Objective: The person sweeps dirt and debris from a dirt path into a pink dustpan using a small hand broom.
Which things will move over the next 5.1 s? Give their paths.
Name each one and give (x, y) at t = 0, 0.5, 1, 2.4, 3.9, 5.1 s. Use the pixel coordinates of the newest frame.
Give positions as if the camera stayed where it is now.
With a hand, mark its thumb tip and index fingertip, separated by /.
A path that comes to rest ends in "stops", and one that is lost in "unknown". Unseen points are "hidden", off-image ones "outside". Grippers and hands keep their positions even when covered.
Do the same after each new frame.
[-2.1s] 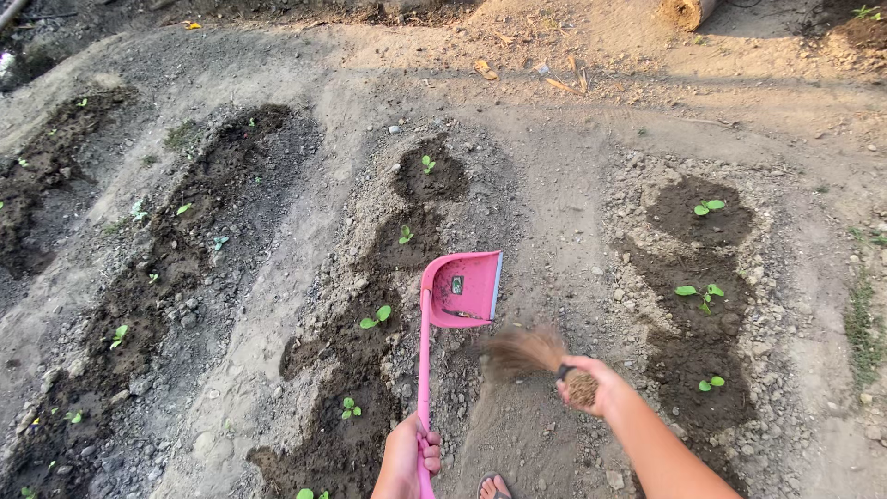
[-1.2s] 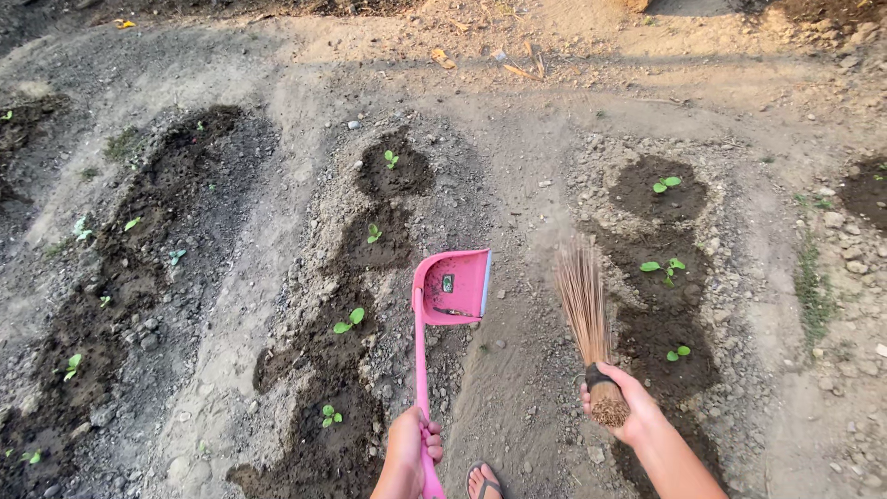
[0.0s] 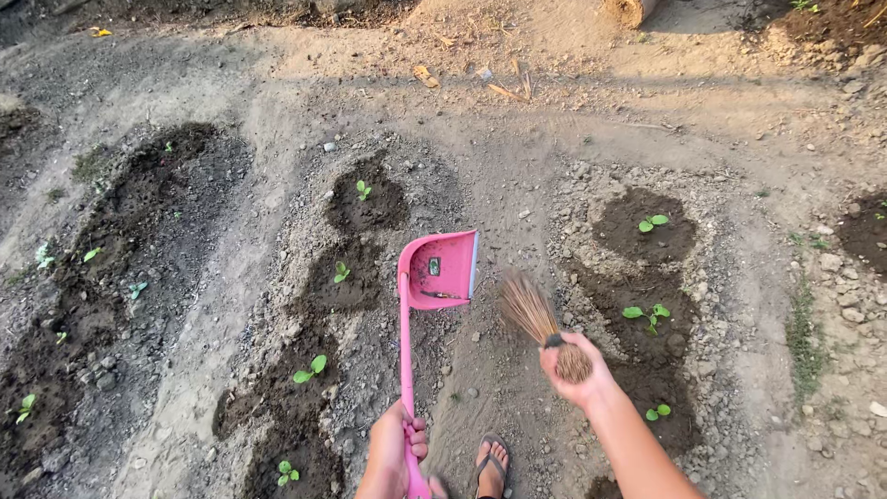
pink long-handled dustpan: (434, 279) (443, 241) (451, 197) (438, 157) (448, 157) (431, 181)
brown stick hand broom: (542, 328) (526, 314) (558, 324) (525, 240) (543, 247) (545, 226)
left hand: (408, 409)/(406, 414) (413, 357)/(412, 360) (416, 294)/(414, 299) (399, 257)/(397, 260) (448, 259)/(449, 263) (462, 293)/(460, 296)
right hand: (565, 336)/(547, 348) (545, 290)/(527, 299) (558, 304)/(553, 310) (520, 264)/(522, 277) (570, 253)/(573, 270) (564, 246)/(570, 258)

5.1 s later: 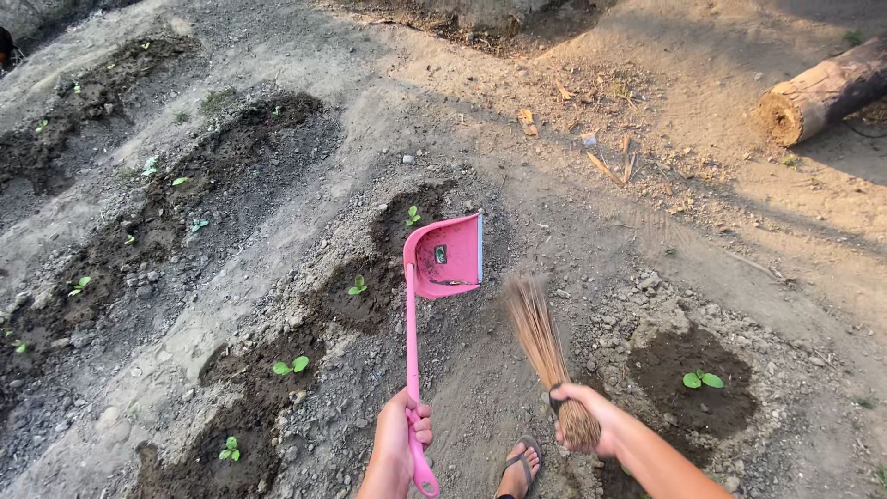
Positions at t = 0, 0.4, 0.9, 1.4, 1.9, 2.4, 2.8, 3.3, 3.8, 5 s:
pink long-handled dustpan: (438, 266) (457, 257) (464, 240) (468, 214) (494, 150) (520, 128) (533, 123) (537, 110) (543, 92) (533, 66)
brown stick hand broom: (545, 358) (546, 385) (552, 353) (570, 289) (576, 268) (579, 242) (573, 288) (598, 231) (589, 187) (616, 139)
left hand: (414, 398)/(413, 400) (426, 393)/(430, 379) (438, 372)/(442, 361) (439, 344)/(443, 333) (450, 253)/(454, 249) (462, 214)/(461, 217) (472, 203)/(480, 199) (478, 189)/(478, 190) (484, 171)/(491, 168) (520, 147)/(519, 148)
right hand: (554, 391)/(557, 406) (573, 383)/(573, 401) (566, 393)/(566, 405) (563, 317)/(568, 318) (563, 296)/(567, 301) (576, 260)/(577, 270) (586, 283)/(587, 299) (603, 241)/(596, 255) (601, 202)/(587, 213) (614, 149)/(612, 165)

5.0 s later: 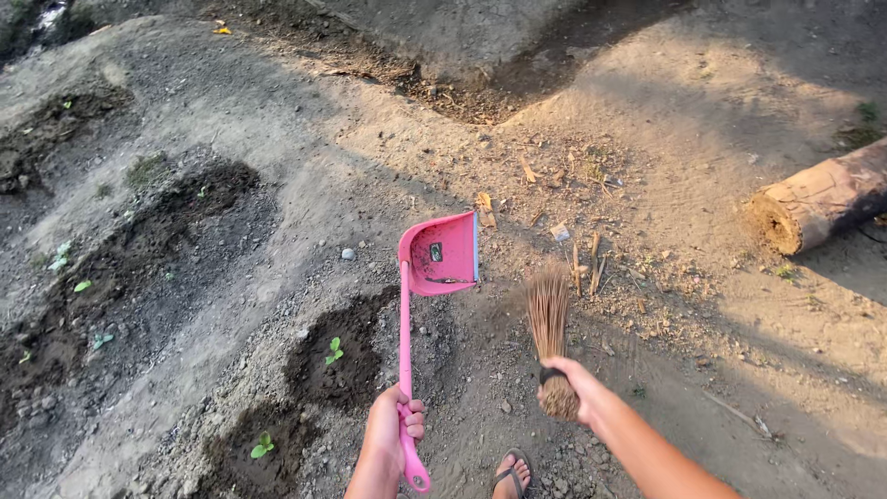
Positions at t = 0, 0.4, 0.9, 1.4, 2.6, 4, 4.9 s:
pink long-handled dustpan: (434, 263) (435, 258) (460, 260) (505, 248) (565, 181) (606, 171) (598, 167)
brown stick hand broom: (550, 340) (510, 357) (573, 378) (609, 403) (638, 336) (626, 273) (648, 263)
left hand: (406, 394)/(407, 388) (407, 400)/(410, 380) (430, 389)/(429, 389) (459, 374)/(465, 362) (493, 263)/(493, 265) (536, 257)/(536, 255) (557, 266)/(557, 258)
right hand: (544, 360)/(544, 374) (523, 361)/(521, 374) (598, 372)/(599, 391) (632, 402)/(631, 420) (643, 379)/(627, 386) (618, 306)/(609, 316) (643, 298)/(634, 297)

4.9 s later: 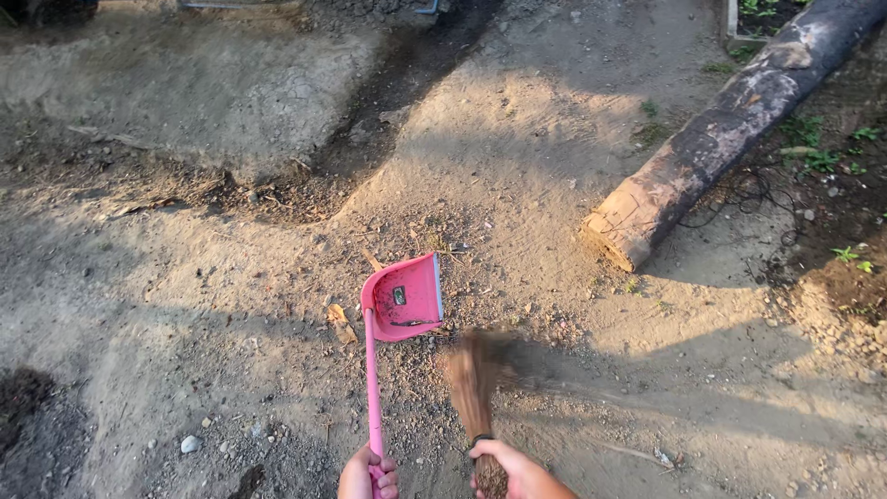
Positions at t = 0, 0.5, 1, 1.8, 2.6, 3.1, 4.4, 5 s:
pink long-handled dustpan: (398, 306) (398, 289) (382, 282) (323, 270) (296, 263) (289, 257) (391, 233) (412, 215)
brown stick hand broom: (475, 410) (613, 384) (471, 378) (421, 369) (365, 364) (439, 388) (492, 321) (507, 307)
left hand: (379, 458)/(382, 436) (380, 443)/(379, 420) (372, 428)/(373, 407) (302, 401)/(304, 400) (271, 392)/(276, 381) (264, 386)/(269, 377) (383, 350)/(380, 352) (417, 329)/(415, 331)
right hand: (477, 467)/(471, 459) (610, 423)/(610, 431) (524, 456)/(510, 426) (460, 451)/(450, 429) (370, 406)/(375, 405) (414, 397)/(416, 411) (553, 364)/(547, 368) (511, 344)/(513, 355)

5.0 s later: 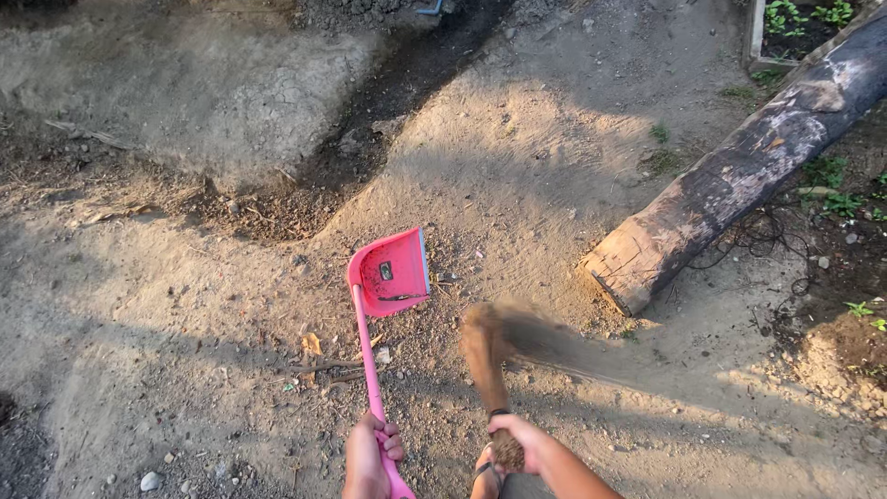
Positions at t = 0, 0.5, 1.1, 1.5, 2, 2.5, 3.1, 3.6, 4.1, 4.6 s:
pink long-handled dustpan: (385, 281) (376, 294) (350, 335) (335, 355) (287, 370) (300, 358) (307, 371) (285, 372) (284, 382) (290, 364)
brown stick hand broom: (489, 380) (545, 418) (437, 463) (465, 486) (469, 443) (499, 396) (423, 387) (473, 279) (433, 322) (404, 266)
left hand: (381, 420)/(379, 420) (365, 431)/(366, 432) (327, 466)/(326, 465) (311, 482)/(311, 479) (296, 476)/(296, 484) (336, 449)/(335, 450) (362, 451)/(366, 454) (321, 454)/(328, 452) (323, 434)/(326, 434) (332, 415)/(340, 414)
right hand: (489, 427)/(491, 437) (548, 472)/(551, 479) outside outside outside (540, 443)/(552, 446) (446, 414)/(455, 421) (474, 305)/(481, 313) (487, 327)/(498, 331) (416, 292)/(422, 303)

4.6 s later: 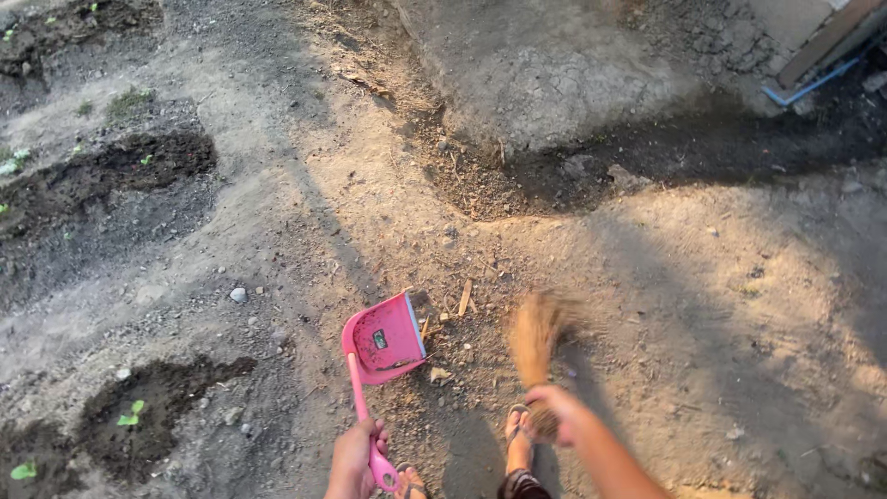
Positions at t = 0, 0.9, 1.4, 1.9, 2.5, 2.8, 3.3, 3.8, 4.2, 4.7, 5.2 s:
pink long-handled dustpan: (380, 347) (391, 338) (379, 340) (363, 343) (374, 377) (339, 430) outside outside outside outside outside
brown stick hand broom: (535, 360) (514, 335) (586, 248) (488, 326) (518, 376) (468, 418) outside outside (394, 478) (334, 474) (306, 476)
left hand: (373, 421)/(380, 426) (405, 407)/(411, 410) (395, 411)/(402, 413) (384, 429)/(399, 426) (391, 469)/(393, 455) outside outside outside outside outside outside
right hand: (524, 395)/(521, 409) (526, 380)/(532, 387) (598, 278)/(602, 289) (528, 344)/(535, 352) (521, 385)/(524, 393) (510, 451)/(515, 472) outside outside (408, 480)/(418, 486) (351, 460)/(369, 467) (318, 466)/(331, 481)

